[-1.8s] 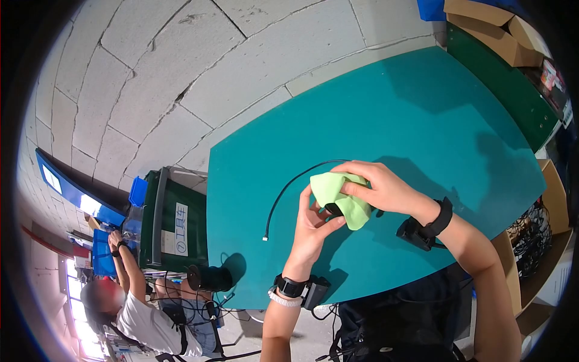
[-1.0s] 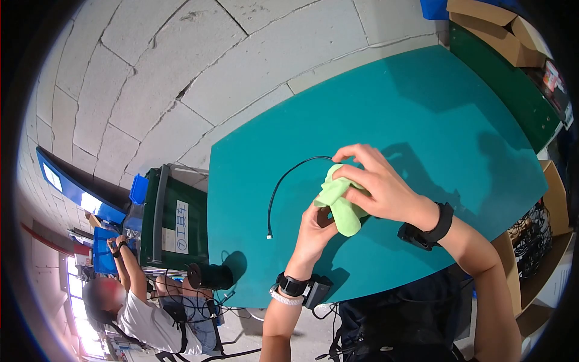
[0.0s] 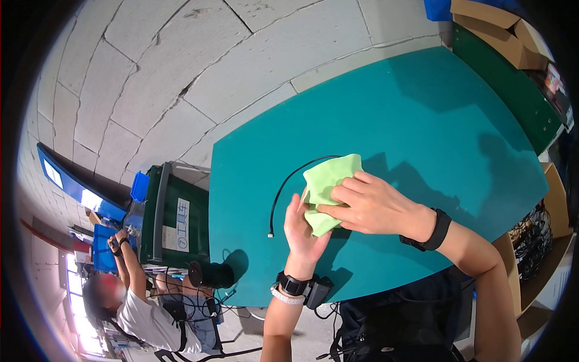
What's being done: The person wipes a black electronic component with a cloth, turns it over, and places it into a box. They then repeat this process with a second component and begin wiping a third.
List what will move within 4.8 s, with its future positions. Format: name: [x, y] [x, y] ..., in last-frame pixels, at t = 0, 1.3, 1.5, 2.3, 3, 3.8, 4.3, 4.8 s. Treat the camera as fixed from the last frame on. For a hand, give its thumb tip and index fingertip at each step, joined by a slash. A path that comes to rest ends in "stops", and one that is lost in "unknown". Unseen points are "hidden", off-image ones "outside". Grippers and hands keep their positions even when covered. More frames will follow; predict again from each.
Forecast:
light green cloth: [327, 188] [322, 183] [329, 173] [338, 172] [350, 155] [361, 190] [358, 185] [364, 176]
round black component with cable: hidden hidden [328, 199] [318, 191] [329, 188] [328, 188] [324, 188] [332, 189]
left hand: [286, 202]/[318, 181] [331, 206]/[322, 181] [318, 200]/[314, 176] [303, 193]/[306, 175] [316, 197]/[315, 178] [318, 200]/[311, 175] [312, 197]/[311, 178] [319, 200]/[316, 178]
right hand: [342, 219]/[334, 209] [346, 196]/[334, 187] [351, 182]/[341, 174] [356, 182]/[345, 176] [362, 156]/[350, 164] [354, 175]/[351, 178] [355, 173]/[352, 175] [361, 157]/[365, 173]

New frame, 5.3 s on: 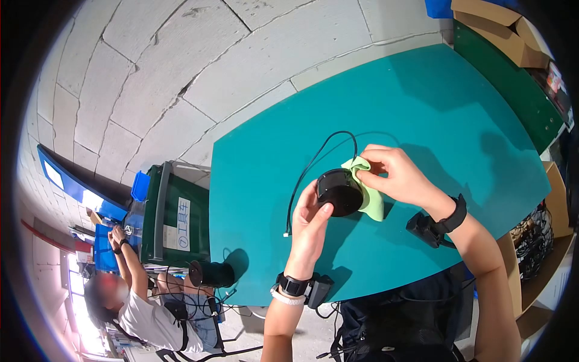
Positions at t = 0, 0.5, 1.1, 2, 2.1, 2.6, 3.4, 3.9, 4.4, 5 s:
light green cloth: [366, 188] [369, 194] [366, 200] [360, 192] [359, 191] [349, 185] [359, 166] [347, 187] [367, 169] [383, 148]
round black component with cable: [339, 193] [333, 190] [327, 192] [326, 187] [320, 185] [325, 191] [343, 209] [325, 212] [225, 215] [207, 228]
left hand: [330, 203]/[318, 176] [326, 202]/[314, 175] [325, 204]/[311, 176] [318, 196]/[310, 173] [314, 194]/[312, 171] [307, 194]/[319, 174] [331, 211]/[330, 185] [304, 203]/[317, 186] [213, 216]/[220, 193] [198, 230]/[200, 210]
right hand: [361, 175]/[363, 173] [361, 183]/[364, 178] [357, 192]/[360, 186] [357, 188]/[353, 177] [358, 187]/[348, 174] [360, 185]/[334, 172] [362, 163]/[355, 154] [352, 185]/[343, 180] [365, 159]/[364, 153] [386, 131]/[385, 136]

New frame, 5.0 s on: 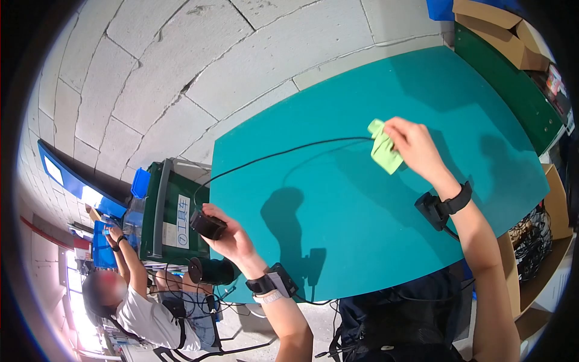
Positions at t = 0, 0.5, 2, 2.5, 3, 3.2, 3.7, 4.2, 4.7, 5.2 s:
light green cloth: [384, 147] [404, 114] [408, 122] stops
round black component with cable: [208, 224] [216, 216] [364, 187] [362, 187] [350, 186] [347, 188] [338, 177] [336, 173] [340, 172] [339, 182]
left hand: [199, 226]/[201, 206] [200, 222]/[204, 206] [261, 167]/[264, 150] [275, 171]/[279, 158] [305, 177]/[319, 171] [321, 183]/[326, 172] [322, 188]/[317, 172] [317, 183]/[307, 168] [332, 191]/[327, 171] [336, 198]/[321, 173]
right hand: [387, 130]/[386, 135] [412, 108]/[411, 103] [364, 174]/[367, 183] [363, 176]/[366, 182] [359, 175]/[348, 177] [356, 182]/[345, 173] [355, 185]/[346, 164] [354, 187]/[351, 170] [357, 177]/[355, 165] [365, 188]/[345, 165]

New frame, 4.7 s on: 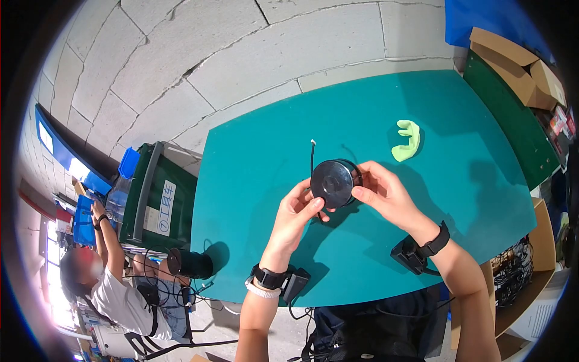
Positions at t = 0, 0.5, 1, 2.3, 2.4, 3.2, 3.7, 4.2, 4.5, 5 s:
round black component with cable: [336, 183] [333, 192] [332, 194] [342, 195] [352, 197] [551, 236] hidden hidden hidden hidden
left hand: [324, 201]/[322, 179] [328, 208]/[316, 181] [319, 209]/[312, 187] [329, 197]/[305, 163] [341, 202]/[314, 163] [439, 289]/[455, 264] [438, 284]/[448, 269] [438, 286]/[450, 271] [442, 284]/[453, 271] [395, 285]/[403, 272]
right hand: [352, 191]/[352, 178] [358, 202]/[342, 176] [360, 206]/[343, 185] [365, 181]/[356, 166] [365, 204]/[363, 175] [556, 244]/[557, 240] [512, 248]/[503, 253] [507, 248]/[501, 250] [526, 244]/[525, 242] [474, 156]/[464, 151]

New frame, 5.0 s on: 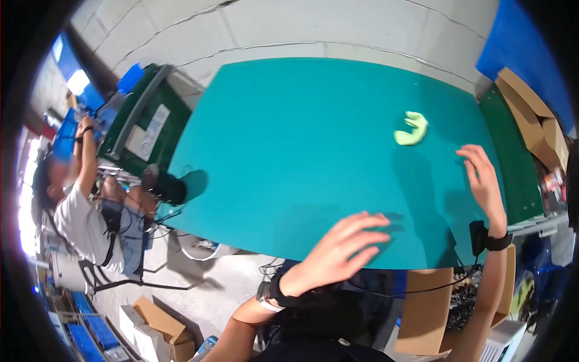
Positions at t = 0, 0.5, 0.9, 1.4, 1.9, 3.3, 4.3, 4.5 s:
light green cloth: [414, 129] [406, 132] [396, 124] [381, 118] [377, 123] [358, 143] [358, 139] [355, 130]
round black component with cable: [154, 179] [151, 181] [142, 176] [278, 132] [340, 143] [339, 154] [347, 155] [348, 153]
left hand: [374, 251]/[386, 239] [158, 182]/[136, 178] [147, 174]/[123, 168] [286, 158]/[250, 98] [331, 133]/[333, 121] [345, 171]/[348, 141] [345, 157]/[340, 131] [335, 139]/[341, 130]
right hand: [471, 161]/[464, 153] [407, 132]/[407, 131] [402, 128]/[402, 125] [395, 100]/[393, 101] [390, 107]/[388, 107] [368, 152]/[369, 146] [369, 144]/[369, 138] [369, 143]/[364, 135]

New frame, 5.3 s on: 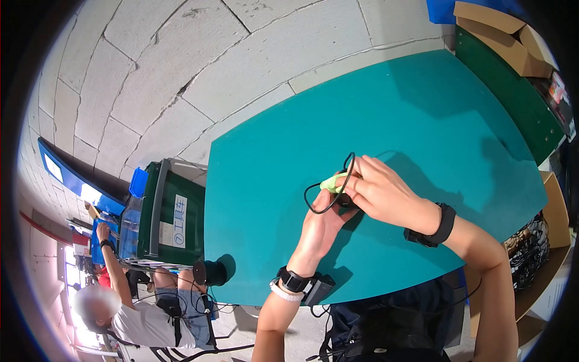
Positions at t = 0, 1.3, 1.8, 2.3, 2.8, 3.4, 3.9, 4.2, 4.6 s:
light green cloth: [334, 183] [351, 196] [359, 170] [347, 178] [343, 185] [339, 187] [342, 183] [344, 185] [338, 184]
round black component with cable: [345, 197] [327, 181] [352, 193] [332, 183] [335, 186] [347, 202] [348, 203] [338, 195] [322, 182]
left hand: [325, 188]/[346, 177] [303, 189]/[324, 176] [334, 196]/[338, 174] [310, 192]/[320, 170] [312, 190]/[328, 171] [322, 197]/[336, 177] [337, 202]/[341, 178] [330, 199]/[342, 176] [299, 192]/[321, 178]
right hand: [353, 191]/[348, 186] [360, 189]/[363, 187] [363, 166]/[355, 165] [360, 199]/[346, 194] [362, 189]/[351, 183] [354, 207]/[342, 202] [357, 197]/[346, 191] [353, 206]/[349, 201] [357, 213]/[350, 211]

